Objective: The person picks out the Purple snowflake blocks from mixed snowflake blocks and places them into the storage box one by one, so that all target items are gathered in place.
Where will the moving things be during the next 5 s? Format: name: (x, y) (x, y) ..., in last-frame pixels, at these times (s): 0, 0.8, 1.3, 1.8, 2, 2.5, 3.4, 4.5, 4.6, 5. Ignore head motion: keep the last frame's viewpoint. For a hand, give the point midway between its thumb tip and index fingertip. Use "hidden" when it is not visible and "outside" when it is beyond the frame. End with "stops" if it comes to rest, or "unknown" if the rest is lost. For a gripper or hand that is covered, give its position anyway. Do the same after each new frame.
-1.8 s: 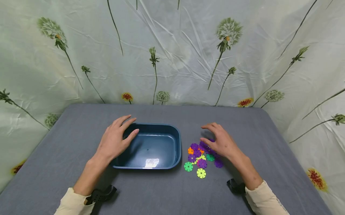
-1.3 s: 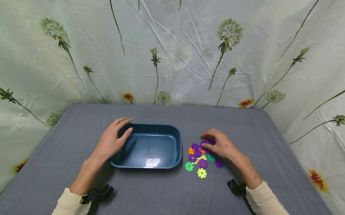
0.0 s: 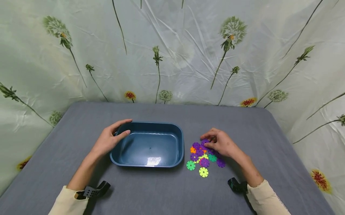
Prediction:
purple snowflake block: (205, 142) (199, 137) (193, 133) (189, 130) (186, 130) (181, 130) (174, 131) (166, 139) stops
right hand: (202, 143) (198, 137) (194, 133) (190, 129) (187, 129) (182, 129) (174, 131) (164, 139) stops

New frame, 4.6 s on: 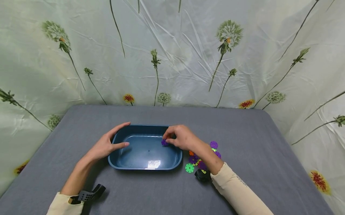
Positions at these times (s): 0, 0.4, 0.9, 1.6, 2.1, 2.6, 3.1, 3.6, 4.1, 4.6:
right hand: (163, 142) (163, 142) (163, 141) (167, 141) (175, 137) (182, 138) (188, 143) (190, 146) (190, 147) (190, 144)

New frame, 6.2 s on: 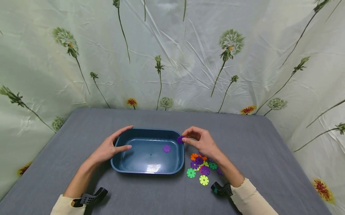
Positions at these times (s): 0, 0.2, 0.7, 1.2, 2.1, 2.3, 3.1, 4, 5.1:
purple snowflake block: (180, 140) (178, 141) (172, 144) (169, 148) (168, 154) (169, 155) (171, 157) stops
right hand: (181, 139) (179, 140) (172, 145) (170, 147) (167, 154) (167, 155) (170, 149) (192, 142) (211, 147)

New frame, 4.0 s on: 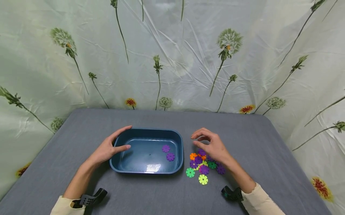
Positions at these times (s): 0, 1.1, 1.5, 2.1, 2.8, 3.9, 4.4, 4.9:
purple snowflake block: (214, 149) (214, 149) (214, 149) (215, 149) (211, 147) (196, 138) (188, 137) (175, 138)
right hand: (191, 142) (210, 147) (212, 149) (213, 151) (211, 148) (196, 138) (188, 137) (175, 138)

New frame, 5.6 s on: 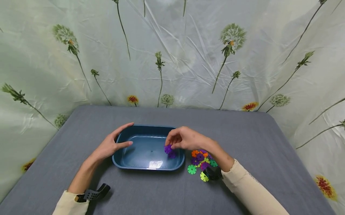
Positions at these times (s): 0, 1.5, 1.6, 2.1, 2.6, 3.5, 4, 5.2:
purple snowflake block: (168, 149) (170, 165) stops
right hand: (167, 149) (165, 154) (165, 154) (173, 146) (184, 143) (202, 145) (204, 147) (202, 151)

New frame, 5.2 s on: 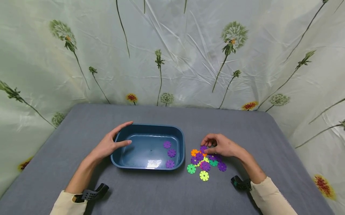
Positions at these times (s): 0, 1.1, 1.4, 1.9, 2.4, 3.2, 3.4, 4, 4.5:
purple snowflake block: (204, 149) (196, 135) (193, 133) (185, 130) (177, 128) (166, 131) (164, 132) (159, 140) (155, 146)
right hand: (202, 151) (196, 135) (194, 133) (185, 129) (178, 128) (166, 130) (164, 132) (158, 140) (154, 146)

